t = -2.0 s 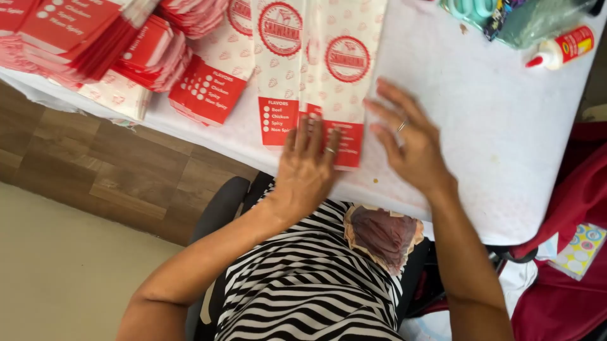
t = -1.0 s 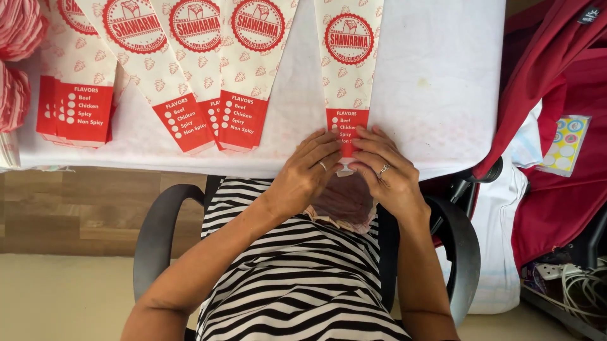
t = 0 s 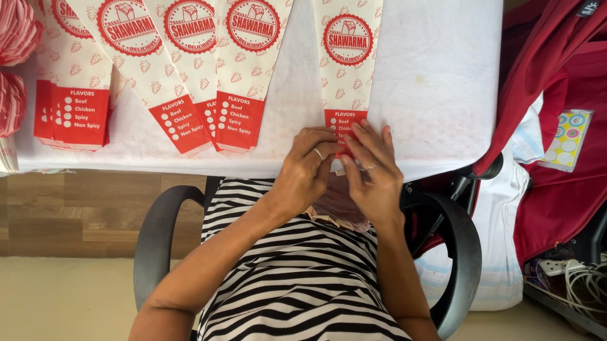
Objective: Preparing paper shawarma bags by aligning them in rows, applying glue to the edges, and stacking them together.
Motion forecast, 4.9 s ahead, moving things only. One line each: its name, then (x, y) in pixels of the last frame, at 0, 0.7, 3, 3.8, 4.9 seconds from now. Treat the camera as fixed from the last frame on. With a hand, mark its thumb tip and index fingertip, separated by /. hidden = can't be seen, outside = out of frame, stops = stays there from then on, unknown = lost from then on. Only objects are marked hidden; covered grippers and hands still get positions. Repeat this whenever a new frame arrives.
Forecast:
red and white shawarma paper bag: (347, 68) (443, 67) stops
red and white shawarma paper bag: (248, 53) (352, 70) (297, 66) (367, 67) (365, 73)
red and white shawarma paper bag: hidden (314, 50) hidden (284, 57) (284, 57)
left hand: (332, 151)/(342, 149) (362, 138)/(382, 113) (294, 100)/(280, 72) (356, 164)/(356, 153) (346, 157)/(358, 146)
right hand: (346, 153)/(344, 137) (418, 142)/(423, 125) unknown

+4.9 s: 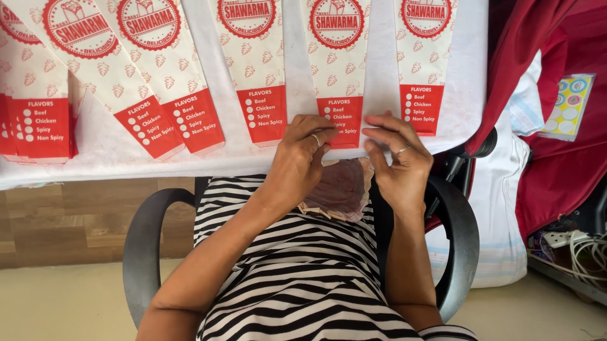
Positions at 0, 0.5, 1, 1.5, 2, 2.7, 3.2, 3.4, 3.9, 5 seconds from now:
red and white shawarma paper bag: (423, 44) (445, 45) (463, 47) (460, 43) stops
red and white shawarma paper bag: (338, 53) (384, 47) (415, 47) stops
red and white shawarma paper bag: (253, 44) (253, 44) (253, 44) (259, 45) (265, 46) (322, 54) (322, 53) (322, 53) (362, 44) (369, 47)
red and white shawarma paper bag: (169, 51) (169, 51) (169, 51) (169, 51) (169, 51) (169, 51) (169, 51) (169, 51) (169, 51) (285, 51)
left hand: (328, 145)/(339, 132) (366, 138)/(380, 113) (397, 134)/(414, 114) (284, 120)/(289, 96) (272, 127)/(280, 102) (323, 156)/(320, 147) (322, 142)/(319, 139) (314, 144)/(319, 139) (351, 137)/(366, 116) (292, 114)/(292, 82)
right hand: (369, 137)/(369, 130) (429, 128)/(436, 114) (445, 127)/(452, 113) (428, 137)/(435, 121) (347, 142)/(346, 126) (330, 154)/(331, 146) (329, 142)/(337, 140) (340, 141)/(341, 139) (407, 130)/(414, 113) (351, 143)/(355, 123)

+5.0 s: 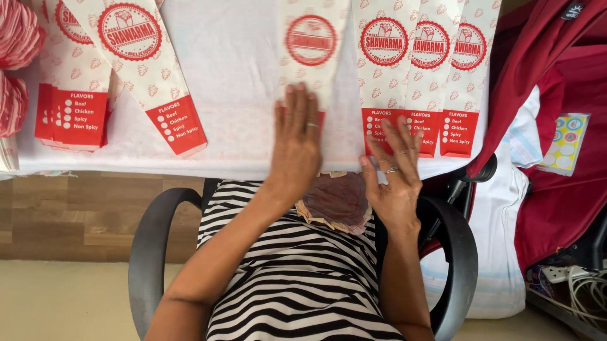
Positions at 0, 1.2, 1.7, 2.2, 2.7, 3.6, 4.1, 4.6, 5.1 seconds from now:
red and white shawarma paper bag: (307, 68) (316, 72) (323, 71) (346, 72) stops
red and white shawarma paper bag: (148, 62) (148, 62) (148, 62) (148, 62) (163, 63) (294, 69) stops
left hand: (308, 125)/(311, 96) (307, 151)/(306, 148) (312, 154)/(323, 135) (333, 152)/(345, 136) (209, 118)/(200, 90) (299, 164)/(296, 152) (297, 154)/(295, 152) (266, 144)/(273, 145) (105, 102)/(101, 98)
right hand: (361, 155)/(367, 137) (318, 153)/(324, 152) (371, 149)/(371, 135) (380, 150)/(384, 135) (343, 151)/(343, 136) (307, 162)/(308, 148) (307, 154)/(311, 154) (310, 152)/(306, 144) (315, 153)/(299, 143)

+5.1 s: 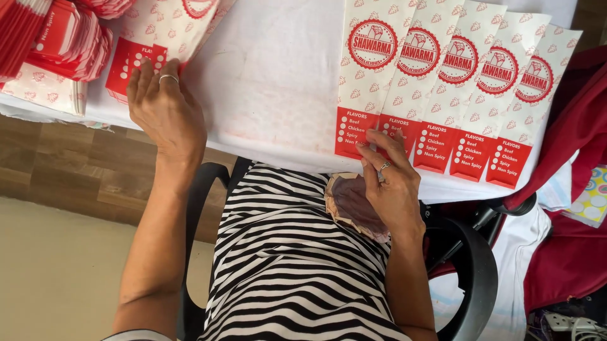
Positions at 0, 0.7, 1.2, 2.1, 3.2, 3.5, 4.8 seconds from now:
red and white shawarma paper bag: (178, 17) (330, 64) stops
red and white shawarma paper bag: hidden (190, 22) (190, 22) (190, 22) (255, 41) (278, 52) (286, 54)
left hand: (181, 68)/(176, 64) (331, 128)/(334, 99) (313, 142)/(314, 129) (310, 141)/(305, 140) (276, 109)/(270, 93) (285, 114)/(296, 94) (264, 136)/(262, 133)
right hand: (369, 156)/(358, 144) (365, 158)/(354, 145) (348, 158)/(342, 143) (318, 145)/(324, 144) (326, 147)/(321, 137) (323, 149)/(315, 133) (277, 143)/(282, 141)

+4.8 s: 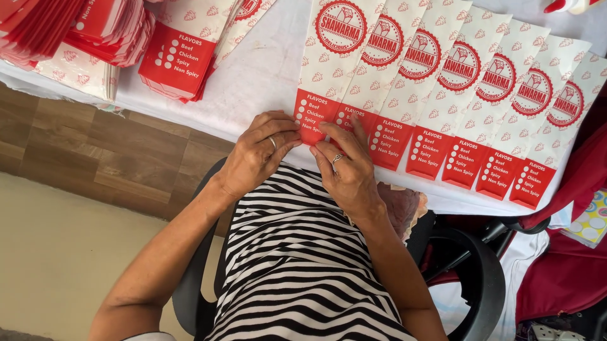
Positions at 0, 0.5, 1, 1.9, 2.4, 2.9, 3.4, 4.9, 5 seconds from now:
red and white shawarma paper bag: (204, 11) (204, 11) (201, 3) (289, 31) (287, 35) (284, 43) (285, 45) (290, 43) (290, 43)
white glue bottle with red nozzle: (582, 4) (582, 4) (582, 4) (582, 4) (582, 4) (582, 4) (582, 4) hidden outside
left hand: (302, 138)/(301, 136) (289, 128)/(299, 128) (199, 59)/(193, 48) (280, 109)/(282, 92) (271, 128)/(266, 112) (255, 132)/(256, 126) (260, 122)/(256, 122) (506, 161)/(523, 151) (512, 174)/(521, 166)
right hand: (312, 146)/(317, 144) (318, 142)/(319, 141) (320, 143)/(316, 131) (319, 147)/(310, 131) (292, 139)/(288, 123) (263, 136)/(267, 131) (269, 127)/(275, 128) unknown

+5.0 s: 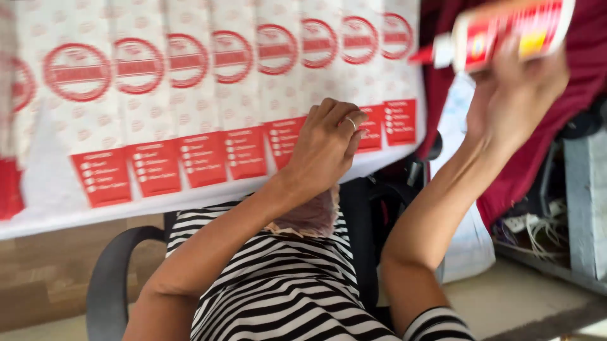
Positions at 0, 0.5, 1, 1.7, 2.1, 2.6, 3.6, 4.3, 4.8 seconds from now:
white glue bottle with red nozzle: (503, 33) (478, 152) (466, 152) (472, 156) (472, 157) (466, 153) (429, 154) (420, 155) (408, 153)
left hand: (361, 130)/(364, 120) (399, 144)/(395, 132) (388, 154)/(394, 132) (397, 159)/(391, 132) (395, 141)/(393, 129) (379, 129)/(396, 127) (359, 159)/(364, 140) (361, 160)/(365, 139) (355, 142)/(363, 139)
right hand: (502, 29)/(511, 32) (477, 152)/(495, 157) (459, 152)/(485, 160) (467, 155)/(491, 162) (469, 157)/(494, 162) (462, 153)/(487, 159) (419, 160)/(450, 158) (414, 160)/(445, 159) (404, 158)/(437, 157)

